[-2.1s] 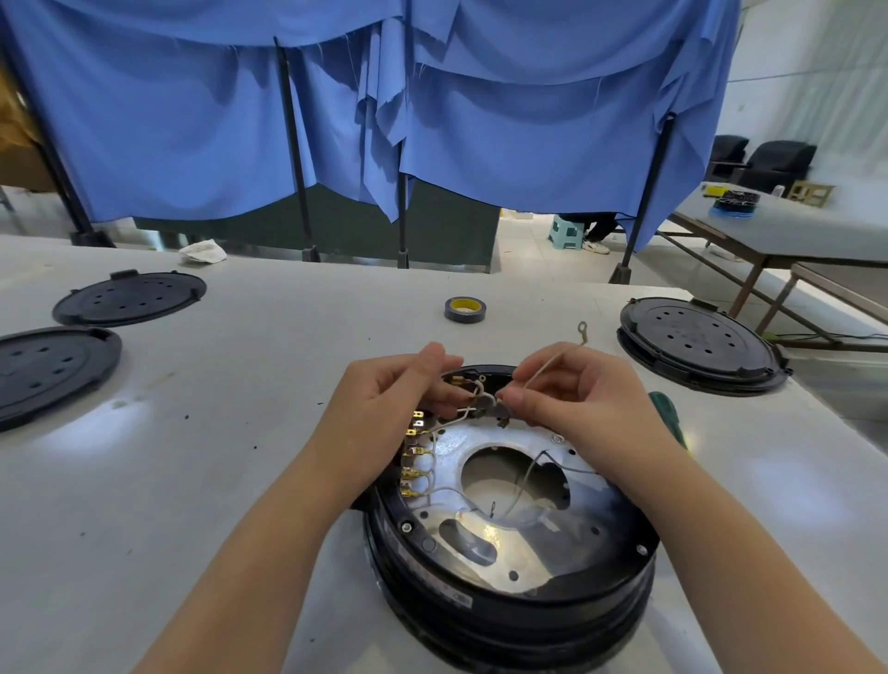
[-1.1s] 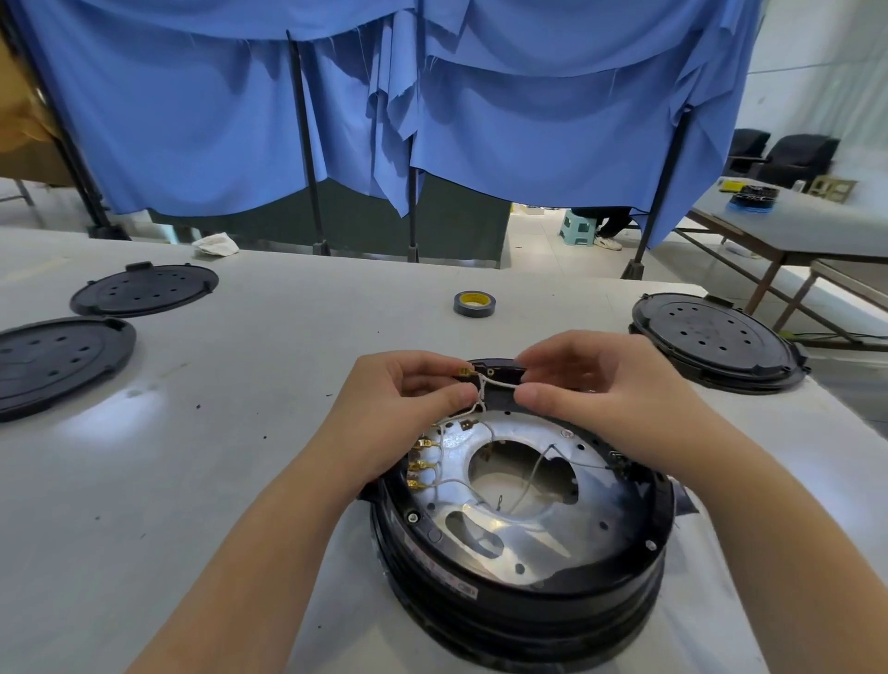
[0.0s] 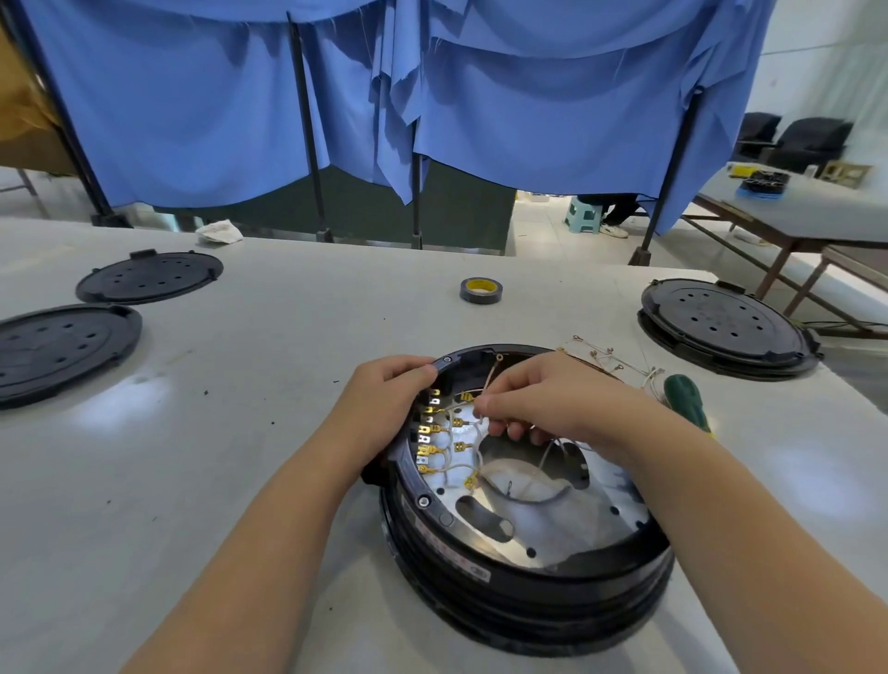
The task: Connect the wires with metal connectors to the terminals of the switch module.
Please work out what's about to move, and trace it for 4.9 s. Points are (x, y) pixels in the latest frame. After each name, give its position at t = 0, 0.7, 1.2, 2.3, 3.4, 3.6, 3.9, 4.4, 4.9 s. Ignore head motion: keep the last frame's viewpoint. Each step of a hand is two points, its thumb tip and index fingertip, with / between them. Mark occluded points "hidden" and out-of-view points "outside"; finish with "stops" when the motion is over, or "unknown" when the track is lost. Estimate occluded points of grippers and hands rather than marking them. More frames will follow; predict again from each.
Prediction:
white wire with brass connectors: (477, 421) (457, 427) (460, 428) (457, 434) (456, 434) (454, 433) (449, 437) stops
left hand: (433, 368)/(447, 365) (430, 367)/(450, 368) (434, 357)/(432, 367) (433, 371)/(388, 406) stops
right hand: (469, 405)/(473, 417) (445, 401)/(450, 407) (452, 403)/(450, 406) (449, 408)/(448, 404) (443, 398)/(431, 406) (442, 399)/(432, 404) (439, 414)/(444, 415) (433, 419)/(425, 420) (438, 417)/(440, 421)

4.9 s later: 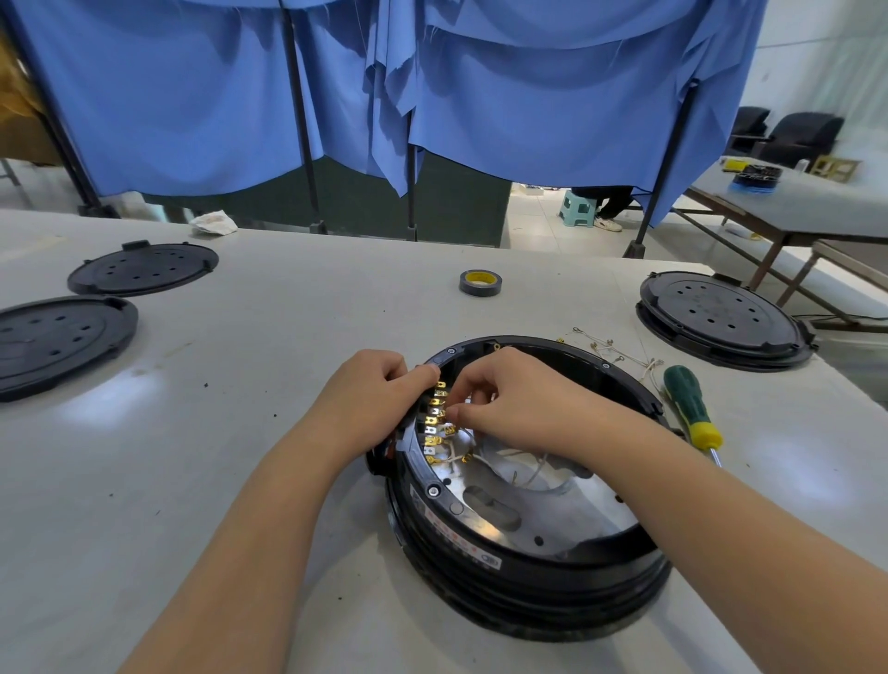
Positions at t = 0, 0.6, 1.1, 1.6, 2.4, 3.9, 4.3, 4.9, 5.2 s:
white wire with brass connectors: (454, 431) (458, 429) (464, 429) (468, 428) (471, 421) (491, 339) (495, 339) (510, 333) (513, 330)
left hand: (436, 365)/(390, 393) (437, 366)/(392, 393) (439, 368)/(395, 393) (438, 364)/(392, 392) (438, 364)/(391, 391) (478, 326)/(482, 344) (484, 327)/(494, 338) (489, 330)/(501, 344) (484, 333)/(502, 343)
right hand: (443, 408)/(445, 412) (446, 404)/(442, 407) (455, 396)/(459, 406) (458, 404)/(456, 416) (460, 404)/(468, 406) (490, 328)/(494, 339) (499, 341)/(495, 335) (508, 330)/(503, 314) (512, 320)/(507, 306)

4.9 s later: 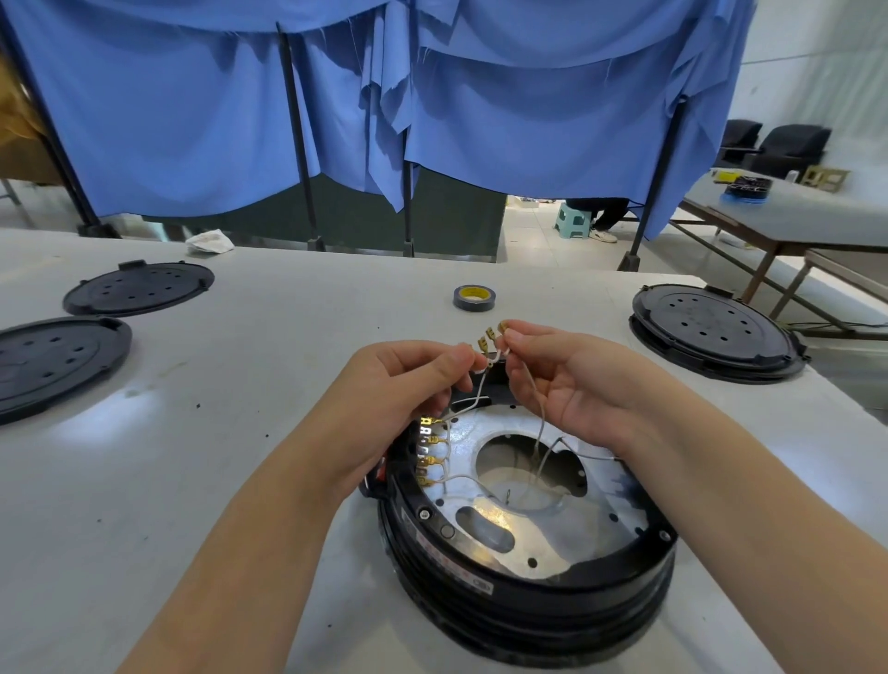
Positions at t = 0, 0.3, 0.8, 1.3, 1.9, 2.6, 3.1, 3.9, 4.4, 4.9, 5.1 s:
white wire with brass connectors: (498, 352) (502, 349) (473, 437) (458, 438) (483, 389) (450, 374) (456, 401) (436, 362) (435, 359) (447, 367) (450, 372)
left hand: (475, 351)/(489, 363) (471, 354)/(491, 362) (423, 362)/(417, 350) (432, 376)/(431, 377) (428, 356)/(432, 361) (447, 357)/(451, 397) (460, 375)/(456, 416) (426, 340)/(431, 385) (423, 340)/(430, 384) (438, 348)/(450, 382) (446, 358)/(453, 393)
right hand: (497, 348)/(492, 332) (501, 338)/(496, 325) (465, 414)/(464, 407) (453, 419)/(446, 418) (474, 370)/(464, 373) (465, 376)/(467, 399) (471, 392)/(498, 412) (479, 400)/(478, 387) (473, 416)/(495, 411) (543, 307)/(533, 311) (464, 371)/(469, 369)

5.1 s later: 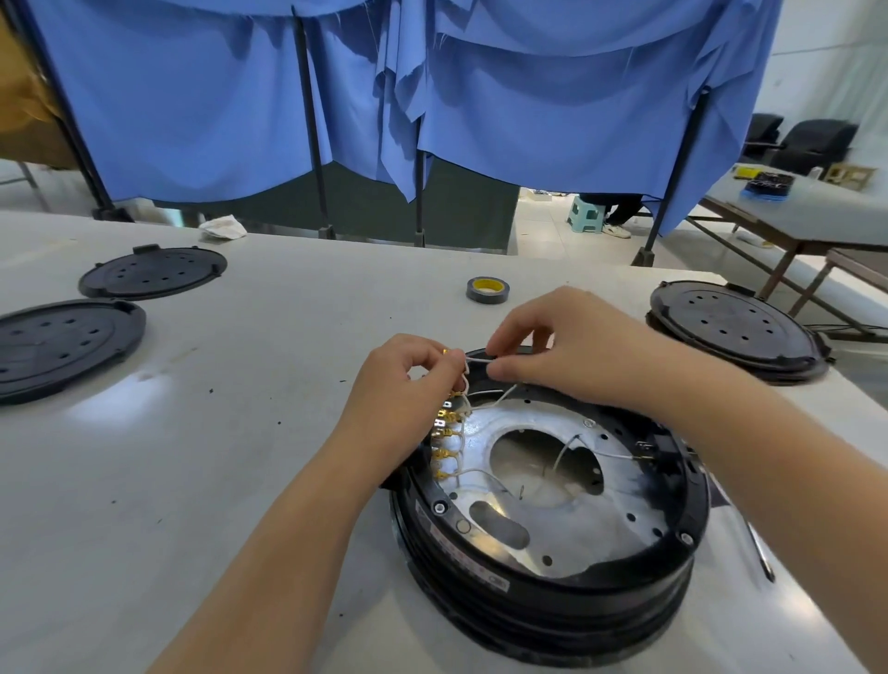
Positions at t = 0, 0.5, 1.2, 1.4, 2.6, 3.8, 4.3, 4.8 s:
white wire with brass connectors: (466, 364) (473, 385) (484, 423) (473, 430) (466, 430) (460, 430) (457, 439) (467, 440)
left hand: (462, 350)/(469, 386) (472, 362)/(482, 395) (433, 349)/(443, 364) (433, 352)/(442, 363) (446, 364)/(427, 383) (443, 365)/(438, 379) stops
right hand: (481, 363)/(486, 361) (482, 377)/(462, 370) (480, 387)/(467, 389) (470, 400)/(461, 401) (463, 401)/(456, 404) (455, 400)/(451, 406) (447, 419)/(448, 429) (461, 416)/(455, 426)

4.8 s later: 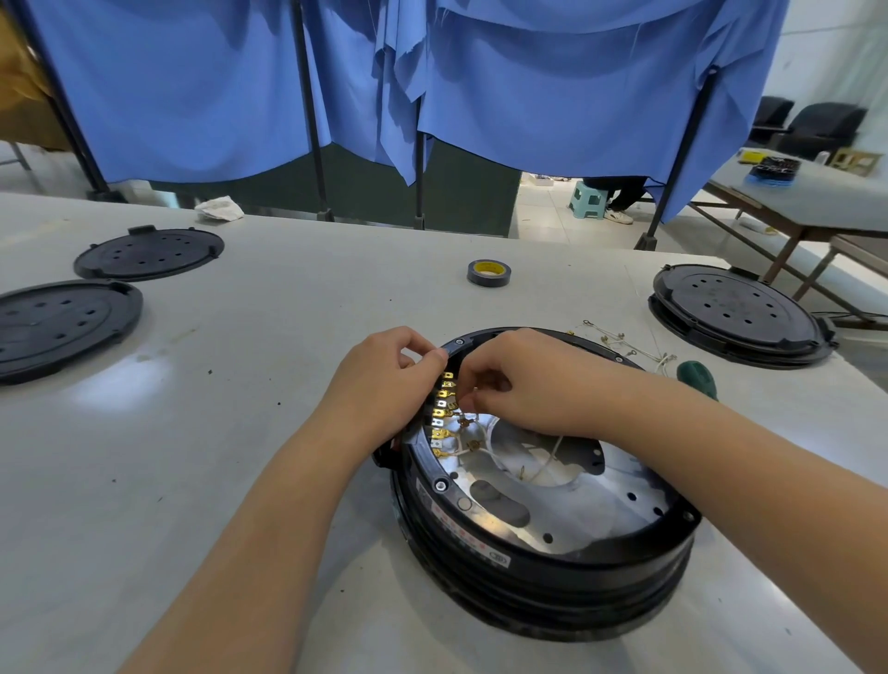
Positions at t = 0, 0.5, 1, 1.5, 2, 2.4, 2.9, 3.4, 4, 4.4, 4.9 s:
white wire with brass connectors: (468, 421) (469, 422) (466, 425) (457, 427) (456, 427) (456, 426) (453, 424) stops
left hand: (442, 347)/(441, 362) (443, 346)/(440, 361) (442, 347)/(441, 362) (442, 346)/(440, 361) (444, 345)/(436, 364) (443, 345)/(439, 362) (443, 346)/(434, 368) (444, 345)/(432, 369) (442, 344)/(429, 371) (438, 340)/(408, 378) (448, 347)/(424, 362)
right hand: (462, 397)/(456, 407) (467, 392)/(469, 407) (462, 399)/(461, 410) (444, 398)/(459, 409) (441, 400)/(459, 408) (443, 399)/(464, 413) (448, 415)/(449, 416) (445, 426)/(451, 429) (445, 423)/(455, 433) (449, 422)/(451, 434) (454, 422)/(455, 437)

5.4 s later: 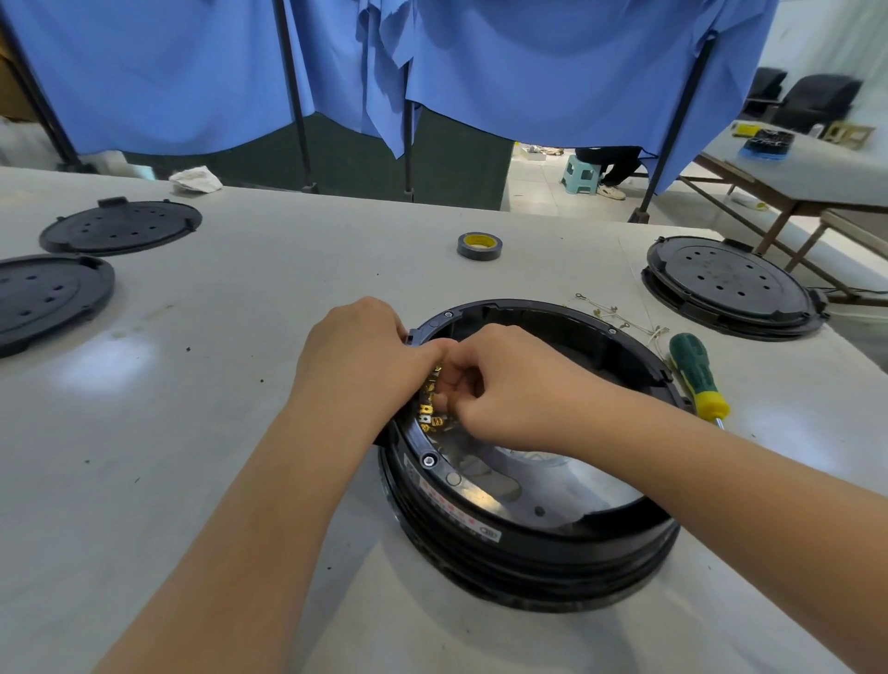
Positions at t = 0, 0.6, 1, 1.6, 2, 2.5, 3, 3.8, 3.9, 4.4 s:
left hand: (447, 333)/(401, 352) (445, 337)/(391, 367) (448, 335)/(391, 366) (447, 336)/(389, 363) (441, 338)/(390, 364) (451, 331)/(397, 355) (447, 325)/(399, 353) (451, 329)/(399, 356) (451, 329)/(398, 354) (450, 326)/(389, 359)
right hand: (448, 399)/(443, 413) (454, 397)/(456, 410) (445, 399)/(459, 408) (452, 399)/(460, 409) (450, 397)/(441, 408) (435, 416)/(439, 408) (431, 416)/(426, 426) (450, 411)/(433, 424) (444, 412)/(433, 423) (432, 413)/(439, 425)

